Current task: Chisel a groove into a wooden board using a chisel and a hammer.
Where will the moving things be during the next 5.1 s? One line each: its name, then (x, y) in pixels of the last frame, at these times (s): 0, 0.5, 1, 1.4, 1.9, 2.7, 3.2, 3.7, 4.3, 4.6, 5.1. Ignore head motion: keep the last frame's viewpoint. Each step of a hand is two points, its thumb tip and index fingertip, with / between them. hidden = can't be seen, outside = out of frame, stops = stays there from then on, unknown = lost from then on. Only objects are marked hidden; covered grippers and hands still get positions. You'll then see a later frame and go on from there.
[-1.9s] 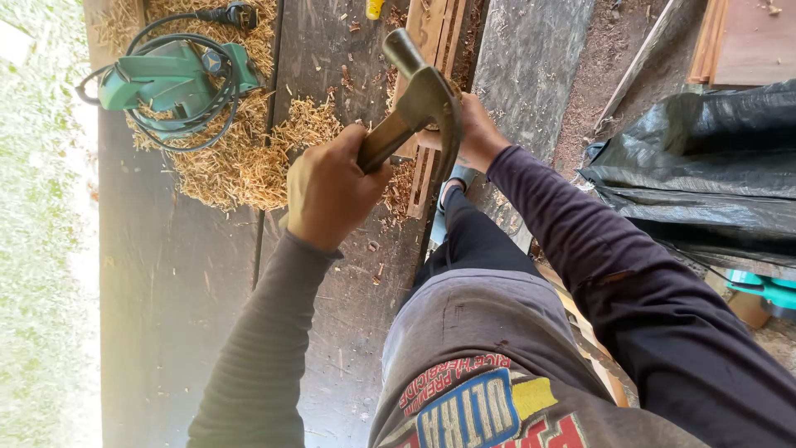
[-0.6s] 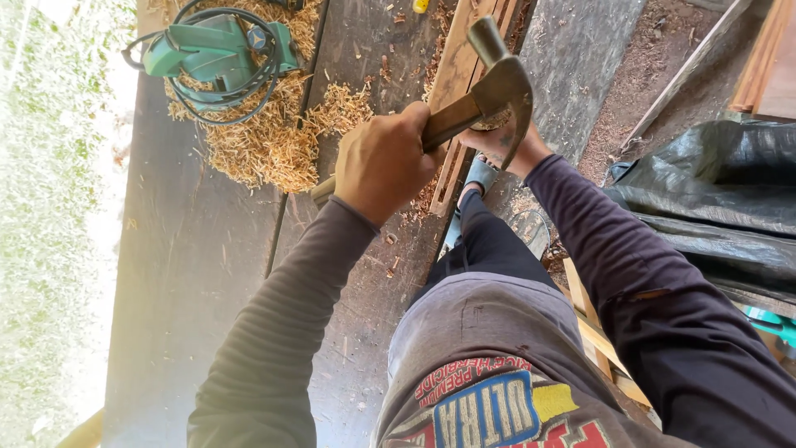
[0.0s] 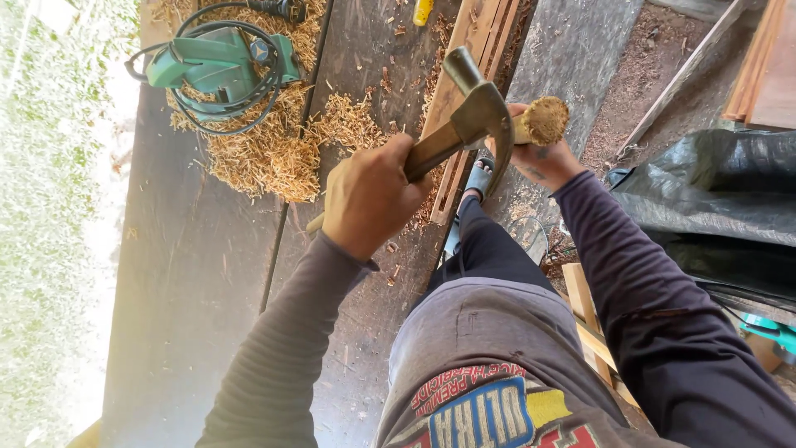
claw hammer: (439, 144) (430, 154) (436, 153) (443, 150) (457, 153) (379, 219) (378, 272) (391, 276) stops
wooden-handled chisel: (522, 127) (519, 133) (518, 137) (519, 134) (502, 145) (507, 162) (511, 167) (534, 170) (521, 165) (518, 163) (512, 160)
left hand: (431, 175)/(408, 164) (422, 185)/(399, 182) (427, 186)/(405, 177) (433, 178)/(415, 171) (445, 181)/(426, 170) (386, 244)/(373, 249) (385, 294)/(376, 295) (396, 299)/(385, 298) stops
right hand: (490, 146)/(491, 130) (483, 149)/(487, 136) (483, 152)/(484, 136) (474, 155)/(483, 133) (465, 154)/(466, 128) (484, 175)/(485, 163) (484, 178)/(487, 167) (507, 176)/(510, 168) (497, 175)/(499, 166) (494, 174)/(495, 163) (487, 174)/(489, 162)

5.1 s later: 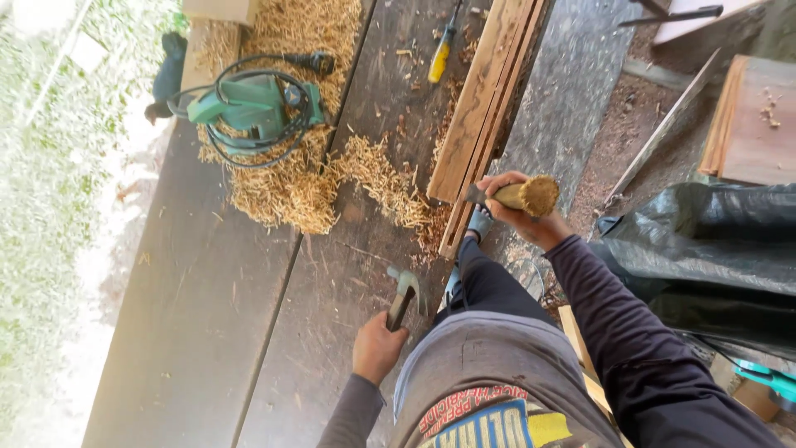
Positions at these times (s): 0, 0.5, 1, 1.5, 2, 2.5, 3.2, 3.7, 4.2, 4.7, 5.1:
claw hammer: (400, 305) (400, 301) (400, 302) (405, 305) (407, 305) (408, 278) (411, 264) (416, 266) (439, 200) (481, 183) (492, 178)
wooden-handled chisel: (512, 195) (514, 193) (518, 185) (513, 187) (510, 185) (496, 189) (509, 186) (505, 184) (501, 181) (528, 186) hidden
left hand: (404, 328)/(393, 326) (403, 326)/(393, 328) (406, 325)/(395, 323) (407, 329)/(397, 329) (409, 331)/(399, 330) (410, 305)/(399, 302) (413, 289)/(404, 286) (416, 294)/(406, 290) (431, 223)/(422, 227) (467, 204)/(461, 192) (474, 196)/(468, 188)
right hand: (491, 207)/(492, 197) (493, 202)/(493, 194) (499, 196)/(499, 187) (494, 198)/(493, 190) (491, 196)/(492, 188) (475, 198)/(477, 191) (490, 196)/(491, 187) (487, 196)/(487, 187) (476, 194)/(476, 182) (488, 183)/(485, 173) (500, 178)/(503, 170)

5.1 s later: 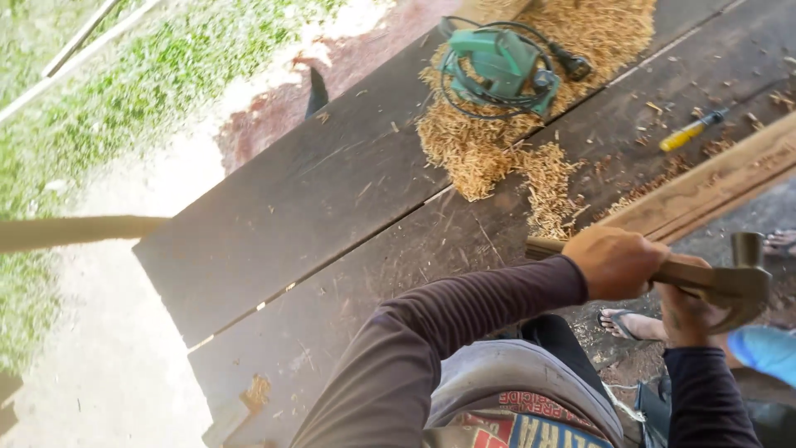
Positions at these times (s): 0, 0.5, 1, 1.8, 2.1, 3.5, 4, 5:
claw hammer: (682, 275) (669, 276) (662, 258) (442, 254) (433, 258) (428, 268) stops
wooden-handled chisel: hidden hidden hidden (667, 279) (670, 282) (690, 285) (688, 287) (658, 320)
left hand: (646, 276)/(644, 265) (640, 284)/(642, 272) (630, 262)/(632, 251) (443, 273)/(430, 270) (430, 277)/(417, 272) (436, 278)/(412, 284) (436, 279)/(414, 283) (439, 276)/(417, 278)
right hand: (659, 277)/(668, 272) (661, 282)/(673, 272) (646, 257)/(652, 249) (637, 269)/(645, 264) (638, 271)/(645, 265) (657, 267)/(659, 268) (656, 268)/(661, 268) (624, 297)/(631, 301)

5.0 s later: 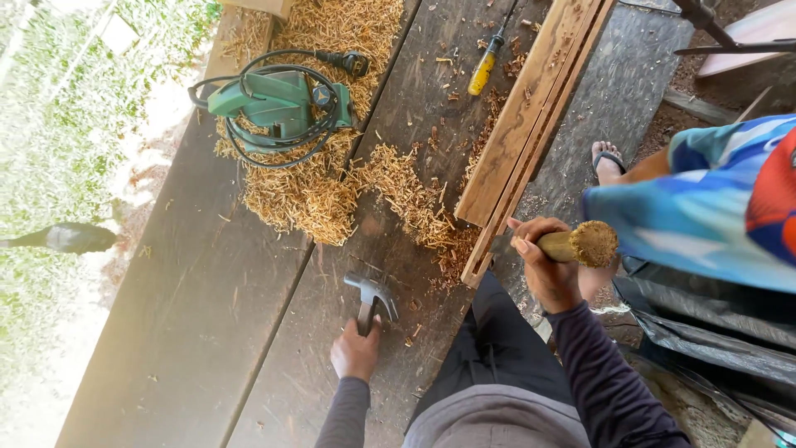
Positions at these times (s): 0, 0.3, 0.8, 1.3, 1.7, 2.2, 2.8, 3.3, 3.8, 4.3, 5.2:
wooden-handled chisel: (556, 244) (551, 244) (561, 264) (562, 274) (560, 264) (555, 261) (557, 250) (554, 240) (557, 250) (555, 250) (549, 253)
right hand: (519, 242)/(527, 242) (515, 240)/(524, 242) (531, 268)/(534, 262) (533, 272)/(536, 267) (528, 263)/(538, 263) (521, 259)/(530, 263) (519, 249)/(530, 256) (521, 238)/(528, 241) (524, 245)/(533, 247) (520, 244)/(530, 247) (519, 247)/(525, 252)

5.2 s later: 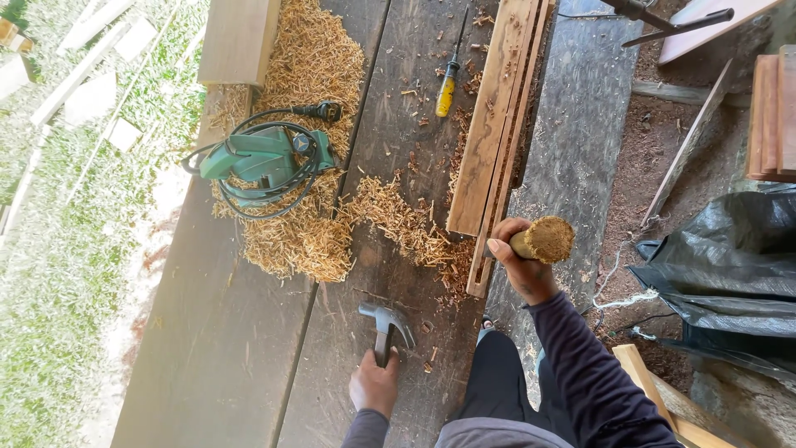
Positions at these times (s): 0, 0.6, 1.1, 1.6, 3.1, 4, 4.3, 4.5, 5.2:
wooden-handled chisel: (524, 244) (525, 244) (523, 245) (528, 244) (526, 250) (552, 267) (550, 270) (552, 269) (549, 259)
right hand: (493, 244)/(501, 248) (493, 244)/(503, 246) (490, 245)/(501, 248) (495, 244)/(507, 246) (496, 251)/(506, 252) (525, 264)/(525, 259) (524, 265)/(523, 261) (522, 263)/(523, 262) (518, 259)/(517, 256)

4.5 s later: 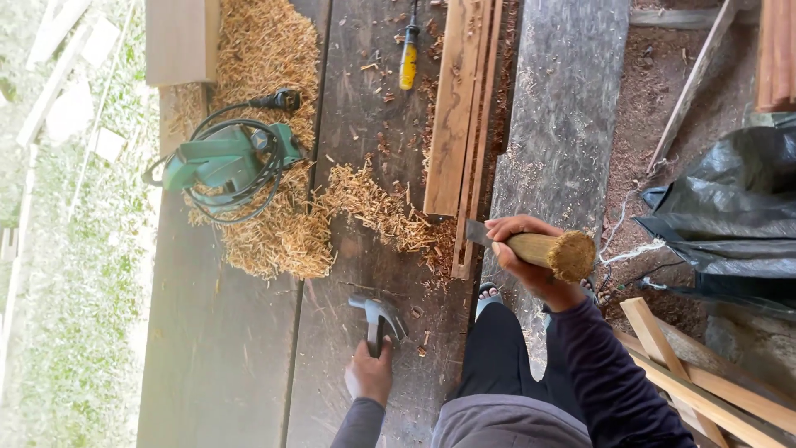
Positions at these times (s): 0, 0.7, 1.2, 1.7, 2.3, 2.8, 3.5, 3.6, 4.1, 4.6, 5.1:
claw hammer: (374, 331) (381, 329) (380, 327) (380, 327) (408, 257) (488, 239) (482, 239) (482, 233) (467, 230) (471, 241) (473, 240)
wooden-handled chisel: (530, 248) (524, 238) (520, 230) (513, 229) (505, 213) (508, 198) (511, 198) (508, 196) (525, 213) (520, 227) (517, 229)
left hand: (388, 339)/(376, 353) (394, 337)/(382, 352) (393, 336)/(382, 351) (393, 335)/(381, 350) (417, 279)/(396, 291) (477, 262)/(455, 243) (479, 262)/(452, 248) (477, 259)/(449, 245) (466, 258)/(442, 246) (466, 265)/(448, 255) (470, 264)/(450, 254)
right hand: (498, 245)/(498, 243) (492, 241)/(491, 238) (490, 234)/(487, 228) (482, 235)/(482, 230) (477, 223)/(479, 216) (478, 230)/(482, 211) (479, 231)/(479, 217) (478, 226)/(479, 221) (490, 224)/(494, 220) (491, 234)/(493, 229) (478, 231)/(482, 227)

